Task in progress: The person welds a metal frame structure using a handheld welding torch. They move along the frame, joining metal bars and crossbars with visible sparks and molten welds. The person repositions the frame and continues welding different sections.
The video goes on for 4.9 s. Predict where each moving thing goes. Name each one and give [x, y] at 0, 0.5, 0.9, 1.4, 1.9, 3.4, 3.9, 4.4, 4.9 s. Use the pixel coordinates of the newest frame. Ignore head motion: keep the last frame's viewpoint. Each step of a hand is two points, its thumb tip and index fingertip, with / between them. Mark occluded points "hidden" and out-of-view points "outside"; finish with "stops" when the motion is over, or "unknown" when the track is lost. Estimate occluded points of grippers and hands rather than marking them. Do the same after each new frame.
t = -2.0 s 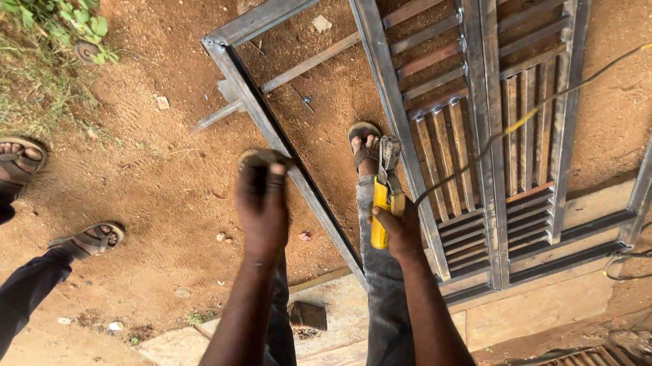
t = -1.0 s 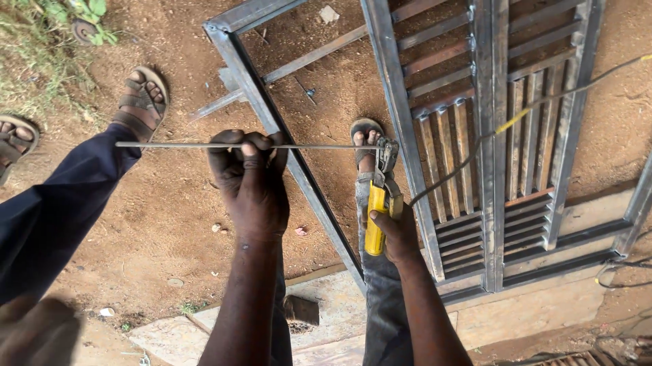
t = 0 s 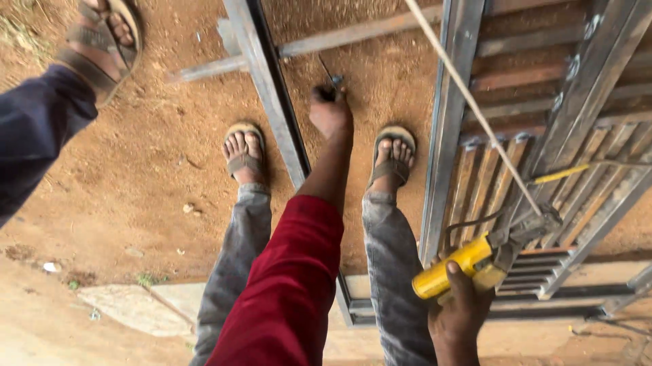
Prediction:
yellow electrode holder: [486, 254] [485, 253] [470, 256] [470, 263] [432, 254] [367, 185] [360, 187] stops
long welding electrode: [471, 102] [448, 97] [429, 99] [457, 100] [357, 98] [295, 43] [292, 61] [288, 58] [287, 51]
short electrode stub: [326, 70] [342, 111] [316, 88] [315, 96] [298, 221] [310, 201] stops
left hand: [341, 90]/[329, 93] [348, 125]/[351, 118] [338, 100]/[340, 87] [322, 102]/[332, 66] [312, 237]/[318, 223] [328, 221]/[330, 205] stops
right hand: [450, 267]/[472, 246] [448, 263]/[474, 240] [435, 266]/[469, 241] [434, 269]/[467, 248] [379, 277]/[416, 245] [331, 212]/[356, 185] stops

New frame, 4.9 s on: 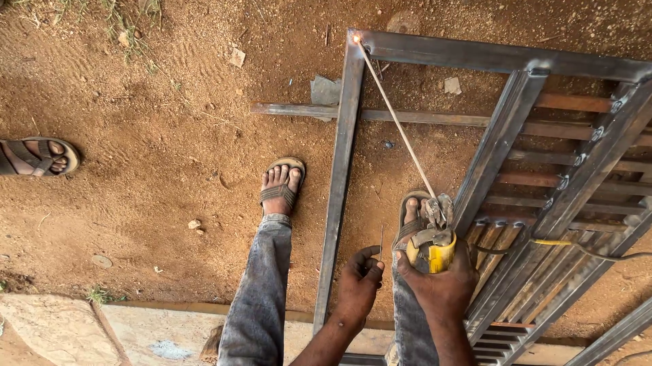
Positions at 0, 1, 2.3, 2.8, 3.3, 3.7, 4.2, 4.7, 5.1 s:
yellow electrode holder: [434, 240] [436, 239] [439, 241] [437, 240] [440, 240] [440, 240] [445, 242] [440, 241] [453, 241]
long welding electrode: [397, 121] [403, 128] [405, 122] [404, 131] [404, 124] [409, 134] [413, 122] [405, 130] [423, 116]
short electrode stub: [382, 242] [382, 242] [383, 244] [383, 244] [383, 243] [383, 242] [385, 242] [385, 244] [380, 170]
left hand: [382, 265]/[379, 251] [382, 266]/[381, 252] [384, 266]/[382, 253] [384, 267]/[381, 252] [383, 265]/[381, 252] [384, 266]/[381, 252] [385, 266]/[382, 252] [385, 268]/[382, 252] [368, 242]/[366, 232]
right hand: [400, 255]/[433, 238] [401, 255]/[433, 237] [403, 255]/[435, 238] [402, 254]/[433, 237] [404, 255]/[436, 238] [402, 255]/[437, 238] [407, 255]/[440, 239] [404, 255]/[439, 238] [413, 254]/[448, 239]

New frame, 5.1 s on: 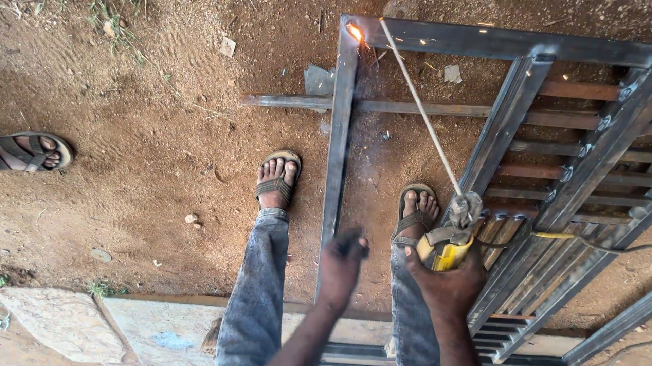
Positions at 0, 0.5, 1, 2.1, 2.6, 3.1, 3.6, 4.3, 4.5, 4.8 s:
long welding electrode: [421, 107] [433, 112] [440, 119] [411, 122] [419, 121] [413, 122] [411, 120] [419, 123] [409, 121] [410, 125]
short electrode stub: [376, 162] [369, 61] [370, 66] stops
left hand: [364, 237]/[362, 226] [377, 81]/[369, 75] stops

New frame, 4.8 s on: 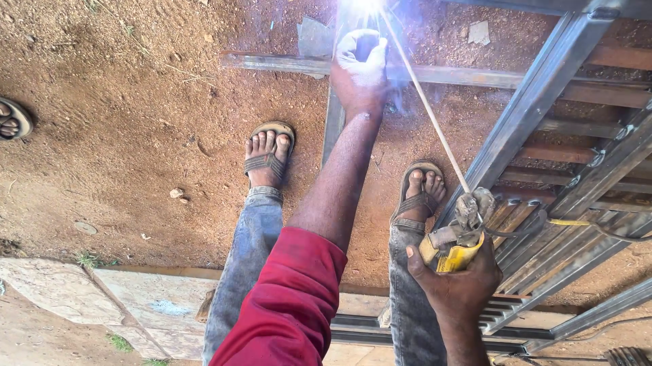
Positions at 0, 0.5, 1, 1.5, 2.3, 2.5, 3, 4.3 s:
yellow electrode holder: [459, 236] [474, 239] [460, 235] [463, 235] [465, 234] [460, 232] [473, 236] [461, 233]
long welding electrode: [424, 100] [456, 98] [427, 96] [433, 95] [436, 96] [427, 95] [455, 96] [431, 94]

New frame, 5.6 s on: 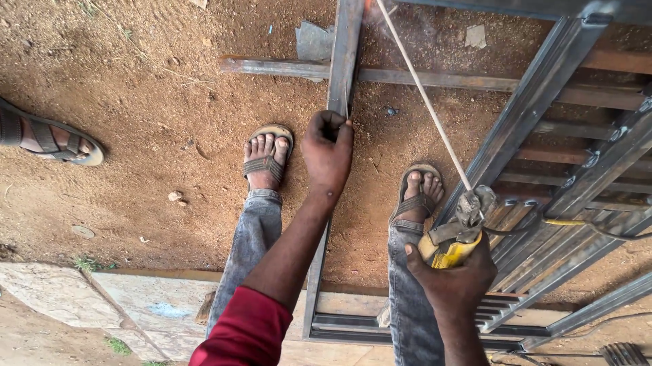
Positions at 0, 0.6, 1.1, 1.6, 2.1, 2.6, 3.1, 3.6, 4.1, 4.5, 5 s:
yellow electrode holder: [456, 232] [490, 251] [466, 248] outside [493, 339] [476, 317] [474, 314] [475, 314] [471, 311] stops
long welding electrode: [424, 95] [497, 92] [503, 81] [527, 198] [541, 266] [520, 247] [515, 249] [518, 247] [516, 244] stops
short electrode stub: [346, 102] hidden hidden [333, 241] [377, 263] [369, 263] stops
left hand: [347, 123]/[342, 124] [343, 267]/[340, 267] [350, 259]/[342, 256] [332, 253]/[329, 250] [371, 280]/[363, 275] stops
right hand: [410, 246]/[446, 231] [430, 251]/[462, 242] [431, 253]/[478, 237] outside [469, 338]/[506, 346] [455, 318]/[493, 326] [450, 316]/[491, 323] [452, 316]/[493, 324] [449, 314]/[487, 323] stops

